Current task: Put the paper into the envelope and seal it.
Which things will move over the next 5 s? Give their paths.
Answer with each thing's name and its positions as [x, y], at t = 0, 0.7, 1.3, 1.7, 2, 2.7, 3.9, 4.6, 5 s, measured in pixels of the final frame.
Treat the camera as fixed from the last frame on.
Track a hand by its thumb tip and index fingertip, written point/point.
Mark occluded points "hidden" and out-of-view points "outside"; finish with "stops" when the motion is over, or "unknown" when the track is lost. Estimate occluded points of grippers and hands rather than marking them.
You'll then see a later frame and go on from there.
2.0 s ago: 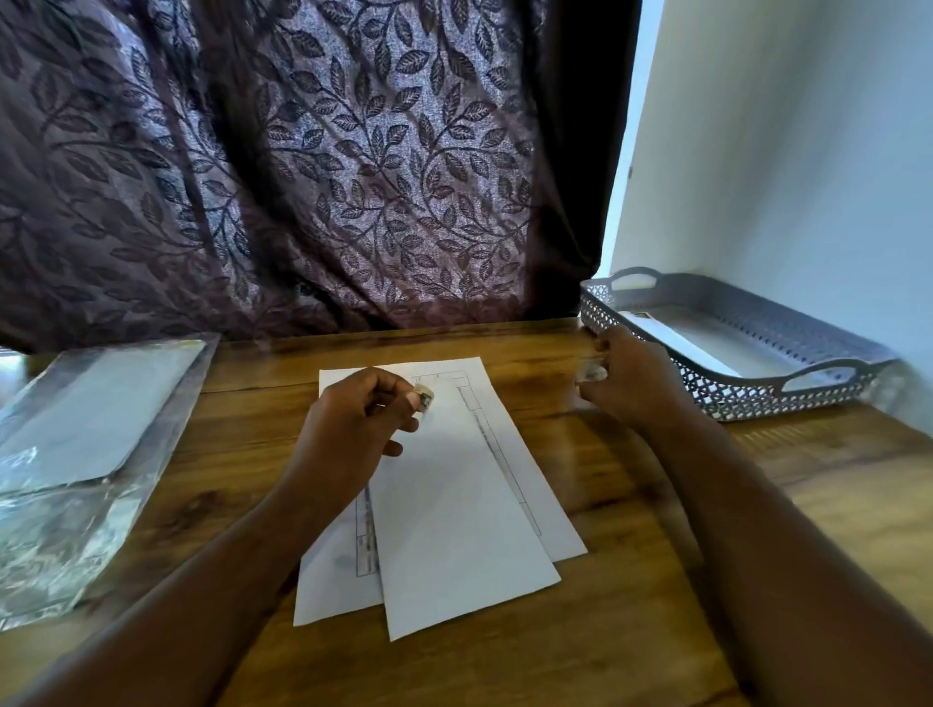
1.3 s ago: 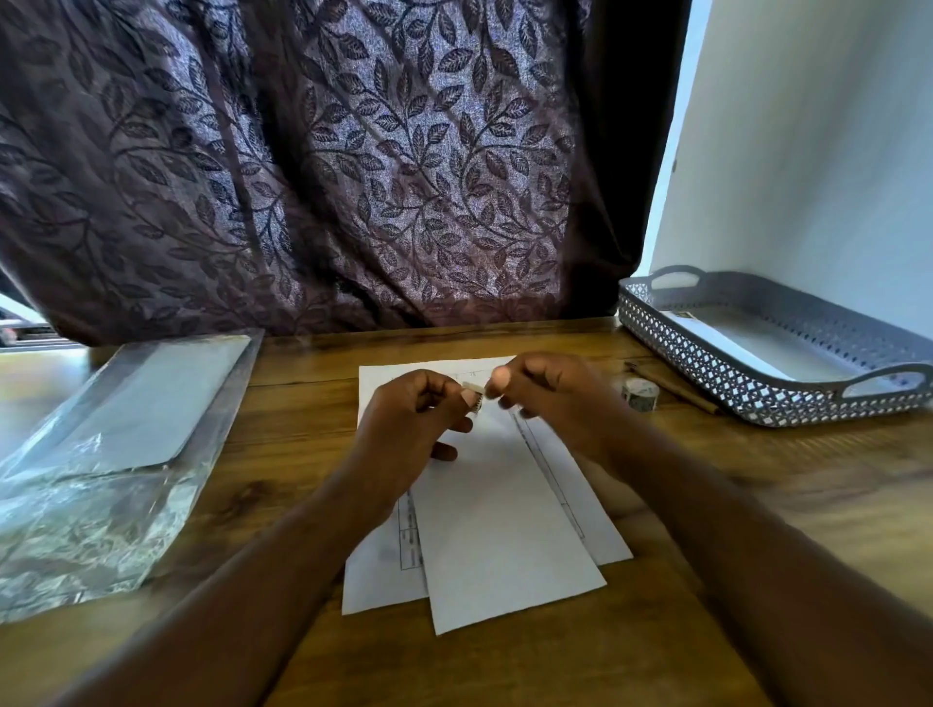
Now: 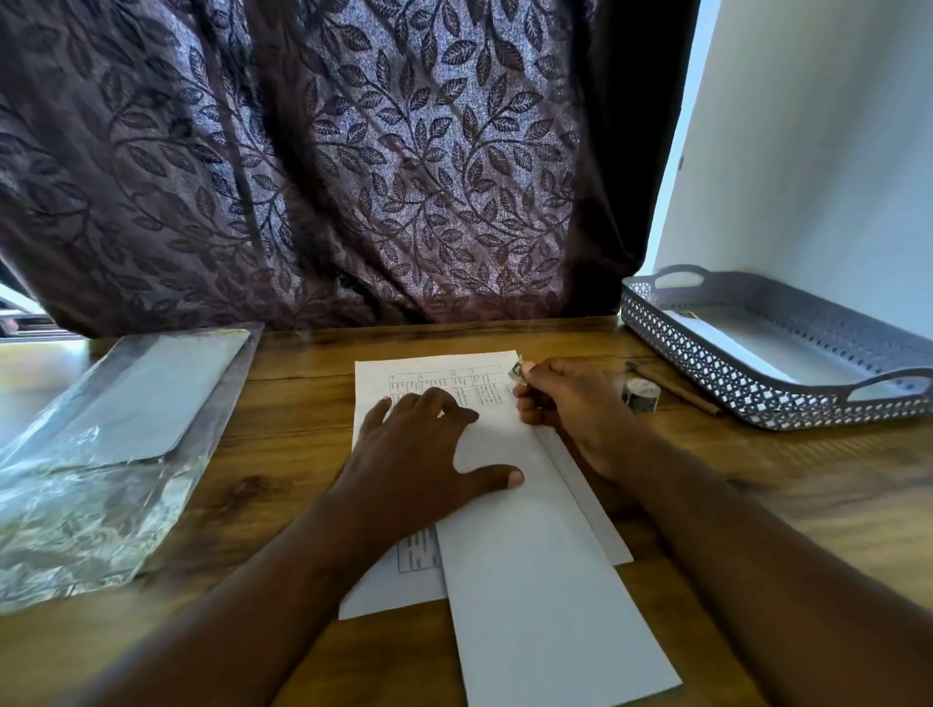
white envelope: [532, 547] [525, 548] [524, 551] [525, 551] [525, 543] [521, 547] [517, 541] [501, 497] [510, 441]
small postage stamp: [518, 370] [496, 405] [494, 413] [493, 412] [498, 411] [503, 410] [490, 405] [456, 358] [507, 314]
left hand: [519, 472]/[478, 408] [512, 470]/[481, 412] [509, 459]/[479, 397] [508, 455]/[492, 403] [507, 454]/[489, 403] [496, 428]/[487, 395] [495, 428]/[452, 399] [420, 365]/[426, 366] [452, 372]/[469, 372]
right hand: [525, 368]/[512, 386] [495, 401]/[520, 415] [489, 409]/[515, 413] [491, 411]/[518, 402] [506, 408]/[526, 405] [514, 404]/[524, 402] [514, 385]/[526, 403] [489, 398]/[491, 416] [526, 357]/[521, 372]

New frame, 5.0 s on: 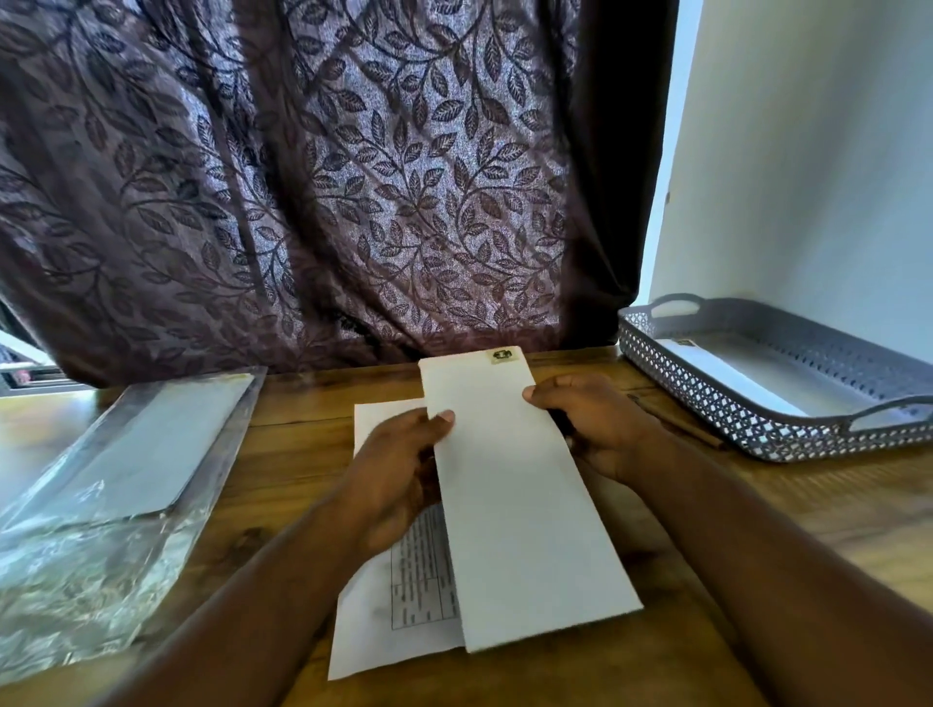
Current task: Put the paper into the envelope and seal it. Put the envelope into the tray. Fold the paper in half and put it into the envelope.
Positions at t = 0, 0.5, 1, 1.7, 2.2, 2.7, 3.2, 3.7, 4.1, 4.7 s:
white envelope: [510, 484] [466, 417] [480, 420] [802, 350] [757, 369] [725, 374] stops
printed paper sheet: [445, 519] [445, 519] [445, 519] [445, 519] [445, 519] [445, 519] [445, 519] [445, 519] [455, 506] [462, 511]
small postage stamp: [503, 354] [445, 317] [450, 315] [778, 290] [738, 314] [705, 334] hidden hidden hidden hidden
left hand: [449, 415]/[467, 414] [438, 413]/[443, 402] [446, 411]/[457, 398] [837, 511]/[810, 507] [875, 557]/[855, 549] [870, 542]/[833, 515] [814, 531]/[813, 522] [423, 460]/[437, 457] [376, 435]/[341, 402] [354, 427]/[350, 400]
right hand: [523, 396]/[520, 411] [519, 429]/[515, 441] [567, 454]/[559, 446] [899, 383]/[877, 375] [814, 377]/[839, 371] [811, 374]/[803, 378] [747, 354]/[741, 371] [491, 489]/[494, 444] [478, 492]/[485, 444] [526, 431]/[537, 396]

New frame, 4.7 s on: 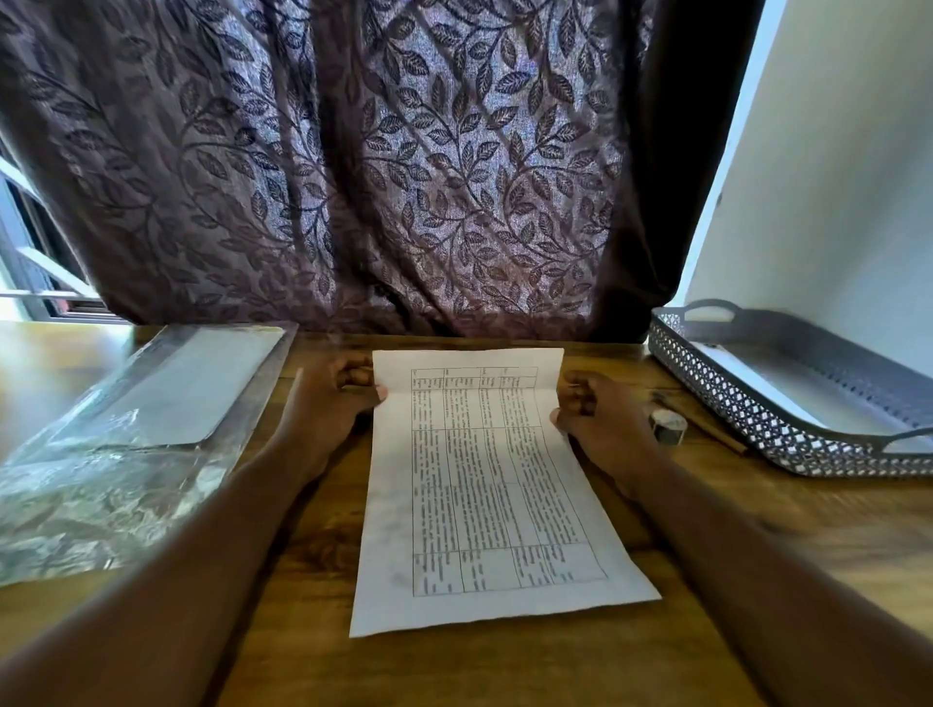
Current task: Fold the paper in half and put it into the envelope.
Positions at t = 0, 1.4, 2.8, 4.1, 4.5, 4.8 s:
printed paper sheet: [481, 481] [494, 498] [476, 510] [474, 487] [482, 480] [484, 454]
left hand: [383, 388]/[381, 362] [379, 370]/[398, 377] [416, 383]/[426, 384] [395, 379]/[400, 385] [384, 377]/[393, 387] [406, 382]/[416, 372]
right hand: [551, 413]/[564, 381] [575, 378]/[550, 390] [531, 399]/[533, 406] [556, 380]/[554, 385] [551, 398]/[541, 388] [561, 387]/[553, 382]

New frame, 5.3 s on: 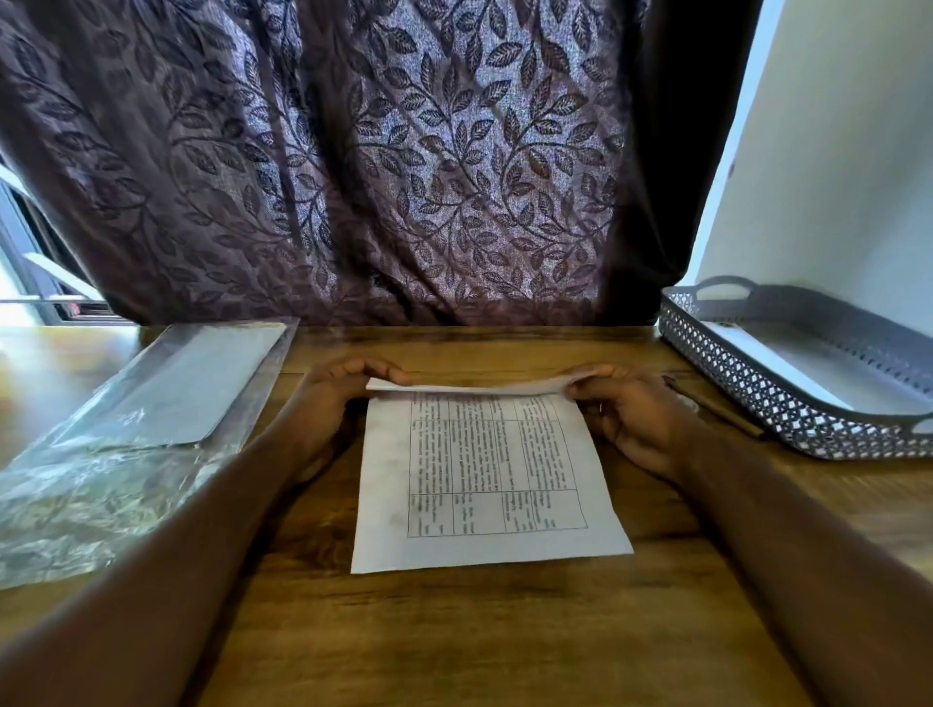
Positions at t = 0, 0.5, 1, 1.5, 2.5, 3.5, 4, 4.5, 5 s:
printed paper sheet: [478, 464] [497, 472] [523, 488] [478, 476] [440, 460] [476, 430] [477, 409] [477, 423] [469, 428]
left hand: [386, 383]/[406, 382] [427, 404]/[433, 399] [458, 408]/[464, 406] [414, 402]/[421, 405] [440, 384]/[446, 394] [410, 384]/[421, 367] [391, 387]/[402, 359] [365, 379]/[403, 384] [414, 382]/[420, 378]
right hand: [567, 391]/[552, 387] [551, 400]/[551, 373] [492, 403]/[488, 411] [537, 402]/[543, 420] [531, 383]/[529, 385] [571, 361]/[570, 368] [558, 383]/[543, 372] [562, 377]/[538, 385] [529, 395]/[512, 374]

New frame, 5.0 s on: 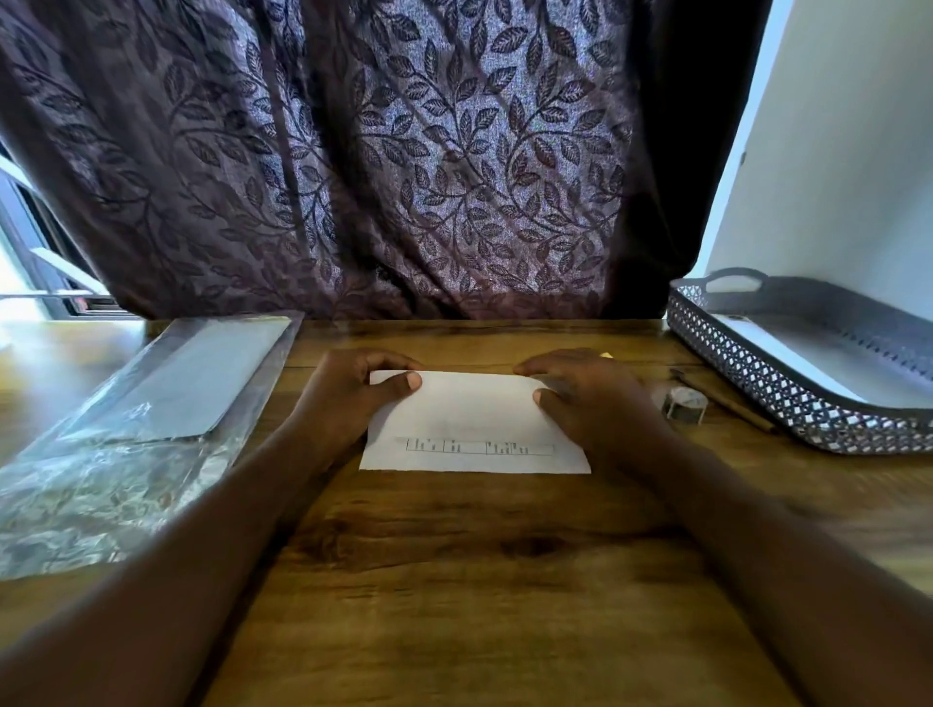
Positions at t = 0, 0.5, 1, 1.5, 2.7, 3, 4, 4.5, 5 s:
printed paper sheet: [474, 421] [505, 451] [478, 434] [466, 426] [476, 412] [480, 404] [483, 348] [533, 324] [540, 338]
left hand: [418, 375]/[424, 370] [456, 395]/[464, 392] [419, 387]/[426, 382] [408, 377]/[415, 369] [395, 363]/[396, 363] [400, 360]/[405, 357] [410, 358]/[420, 350] [454, 369]/[456, 349] [462, 375]/[461, 354]
right hand: [535, 388]/[518, 367] [500, 394]/[505, 407] [551, 393]/[549, 408] [555, 382]/[559, 399] [566, 365]/[561, 373] [575, 358]/[568, 368] [563, 356]/[552, 353] [519, 352]/[498, 350] [560, 330]/[541, 329]

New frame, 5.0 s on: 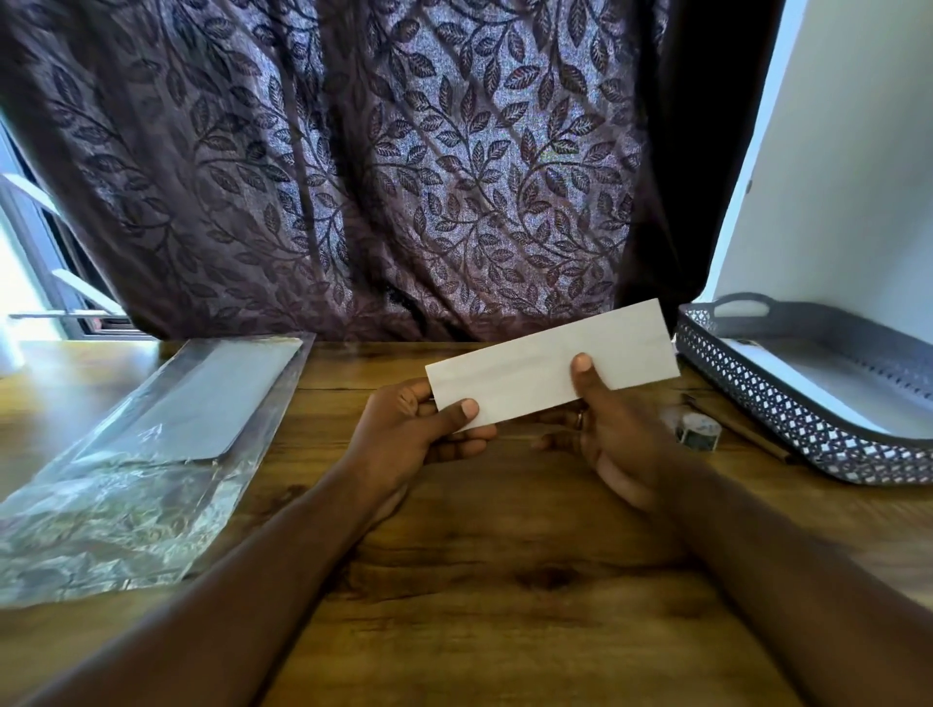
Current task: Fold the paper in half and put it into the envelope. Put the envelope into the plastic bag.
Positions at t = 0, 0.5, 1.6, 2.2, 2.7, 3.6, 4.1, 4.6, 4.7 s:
printed paper sheet: [554, 364] [509, 371] [451, 372] [481, 367] [491, 399] [487, 437] [476, 441] stops
clear plastic bag of envelopes: [163, 453] [163, 453] [163, 453] [163, 453] [163, 453] [163, 453] [169, 441] [186, 427] [182, 429]
left hand: [477, 401]/[475, 379] [429, 382]/[431, 378] [464, 384]/[454, 363] [392, 356]/[401, 349] [399, 382]/[401, 399] [280, 450]/[287, 440] [29, 583]/outside outside outside
right hand: [574, 357]/[554, 354] [590, 371]/[573, 363] [536, 382]/[528, 368] [557, 376]/[548, 364] [582, 388]/[575, 395] [446, 454]/[439, 437] [80, 580]/[63, 558] [91, 522]/[112, 480] [79, 505]/[96, 480]

